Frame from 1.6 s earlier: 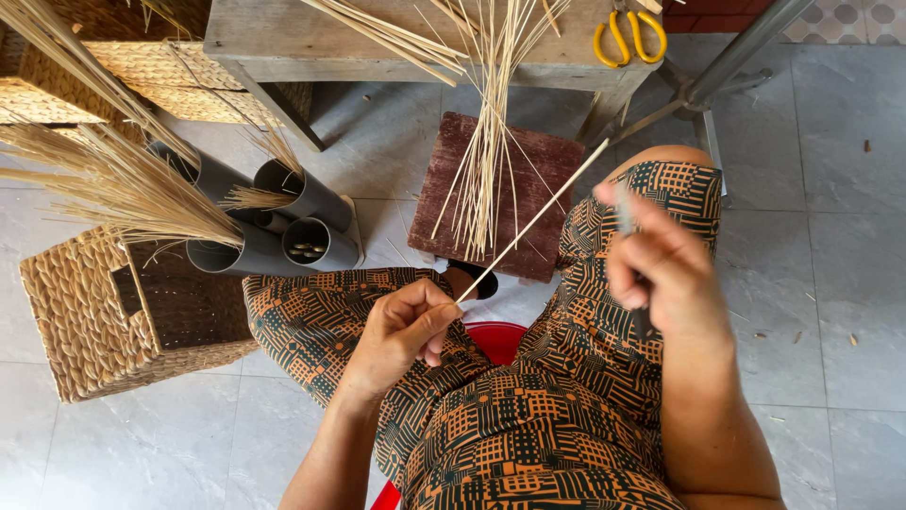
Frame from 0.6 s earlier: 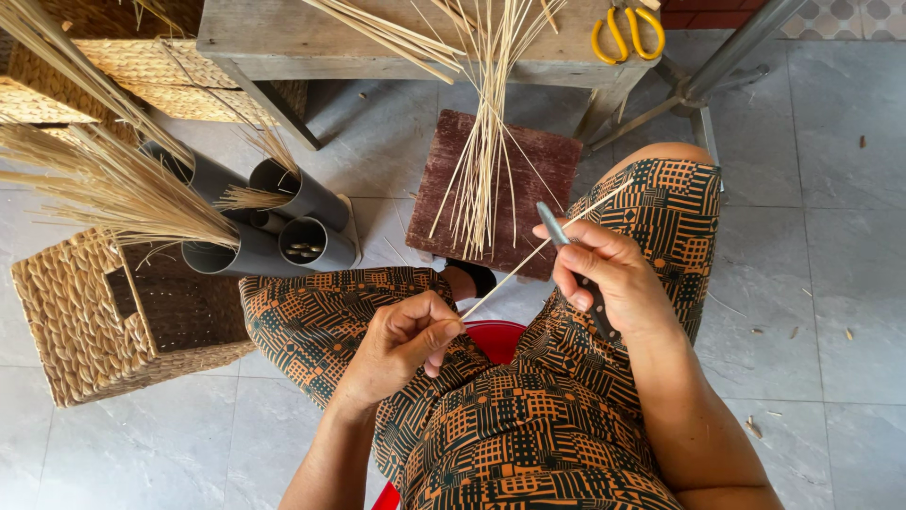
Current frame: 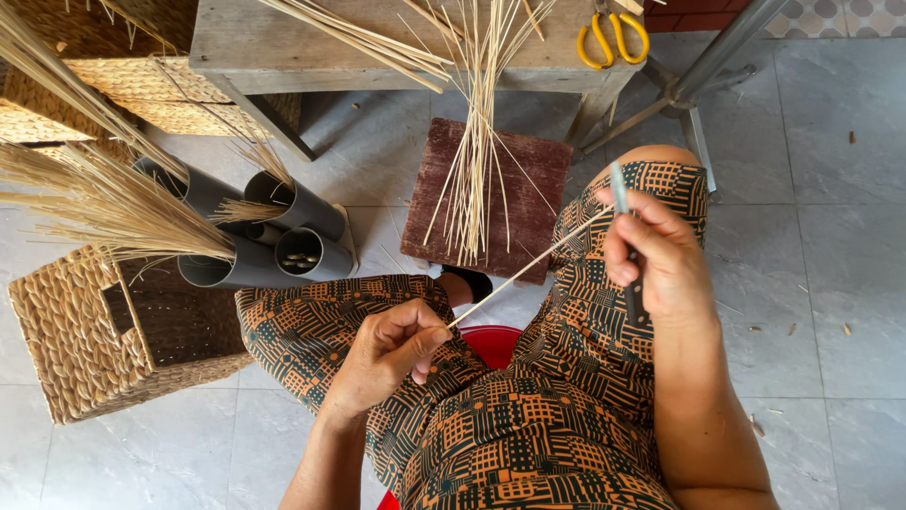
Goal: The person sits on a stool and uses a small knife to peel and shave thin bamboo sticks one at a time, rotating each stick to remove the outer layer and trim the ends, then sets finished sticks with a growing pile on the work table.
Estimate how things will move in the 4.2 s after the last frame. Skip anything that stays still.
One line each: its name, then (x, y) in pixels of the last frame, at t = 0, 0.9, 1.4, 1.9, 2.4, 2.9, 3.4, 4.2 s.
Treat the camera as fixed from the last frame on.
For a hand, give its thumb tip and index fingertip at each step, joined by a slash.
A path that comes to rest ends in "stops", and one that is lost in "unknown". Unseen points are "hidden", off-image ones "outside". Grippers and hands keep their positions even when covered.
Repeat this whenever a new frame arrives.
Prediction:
small knife with black handle: (628, 244) (508, 308) (569, 277) (629, 250) (621, 250) (529, 277) (605, 96) (585, 98)
thin bamboo stick: (529, 265) (554, 228) (539, 247) (525, 261) (504, 201) (528, 193) (558, 131) (569, 119)
left hand: (440, 331)/(440, 342) (460, 315)/(462, 325) (448, 324)/(449, 334) (435, 327)/(436, 336) (443, 294)/(453, 295) (480, 292)/(489, 294) (479, 306)/(484, 302) (536, 193)/(540, 160)
right hand: (631, 216)/(611, 195) (507, 306)/(483, 282) (557, 257)/(531, 241) (630, 224)/(611, 199) (619, 222)/(595, 197) (505, 259)/(497, 259) (574, 50)/(572, 57) (555, 76)/(555, 86)

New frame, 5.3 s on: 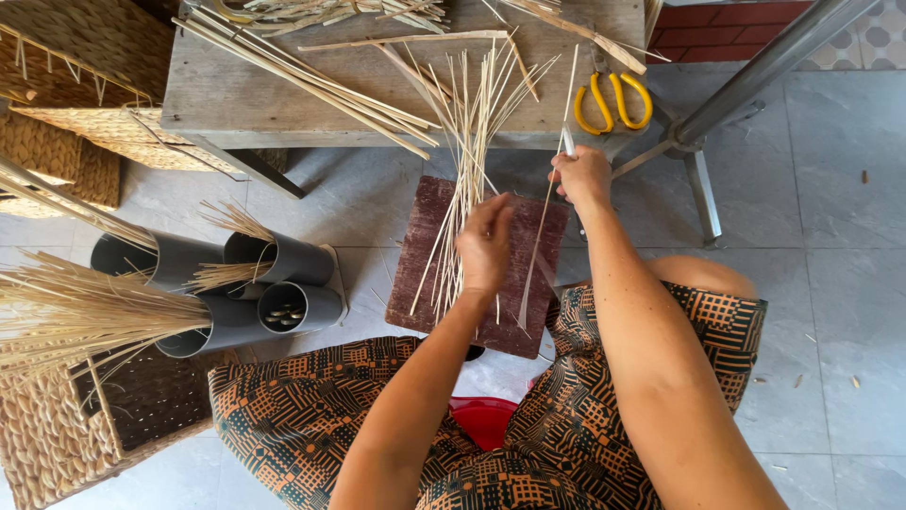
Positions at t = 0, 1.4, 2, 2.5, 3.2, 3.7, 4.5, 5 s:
small knife with black handle: (573, 164) (495, 400) (507, 406) (586, 386) (654, 350) (749, 321) (734, 241) (740, 244)
thin bamboo stick: (551, 184) (541, 202) stops
thin bamboo stick: hidden (539, 236) (588, 285) (560, 344) (527, 374) (497, 344) (488, 277) (517, 260)
left hand: (516, 188)/(510, 169) (443, 374)/(448, 365) (454, 412)/(454, 411) (447, 432)/(448, 429) (435, 430)/(437, 426) (410, 412)/(416, 409) (402, 380)/(410, 373) (418, 388)/(427, 383)
right hand: (541, 141)/(540, 147) (473, 388)/(442, 342) (497, 399)/(467, 371) (574, 363)/(543, 334) (660, 324)/(632, 288) (750, 293)/(743, 251) (689, 209)/(704, 208) (733, 202)/(706, 184)

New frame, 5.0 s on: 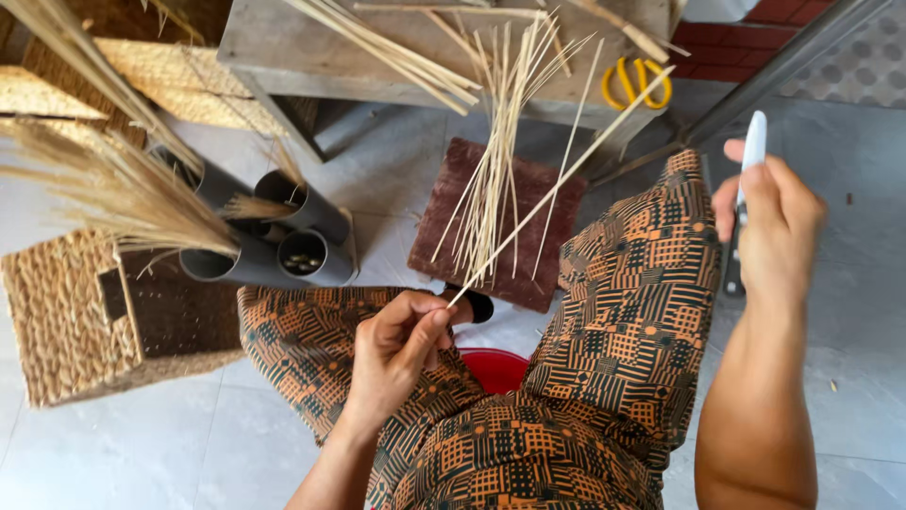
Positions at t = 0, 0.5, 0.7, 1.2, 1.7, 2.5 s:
small knife with black handle: (745, 205) (513, 347) (528, 327) (678, 302) (663, 339) (570, 349)
thin bamboo stick: (545, 201) (573, 256) (564, 260) (529, 315) (604, 244) (631, 270)
left hand: (441, 313)/(449, 312) (467, 340)/(473, 337) (461, 336)/(466, 336) (461, 346)/(464, 348) (483, 326)/(489, 324) (489, 353)/(494, 355)
right hand: (741, 165)/(718, 151) (506, 343)/(482, 316) (524, 323)/(499, 298) (682, 273)/(661, 245) (660, 302)/(637, 267) (560, 327)/(534, 313)

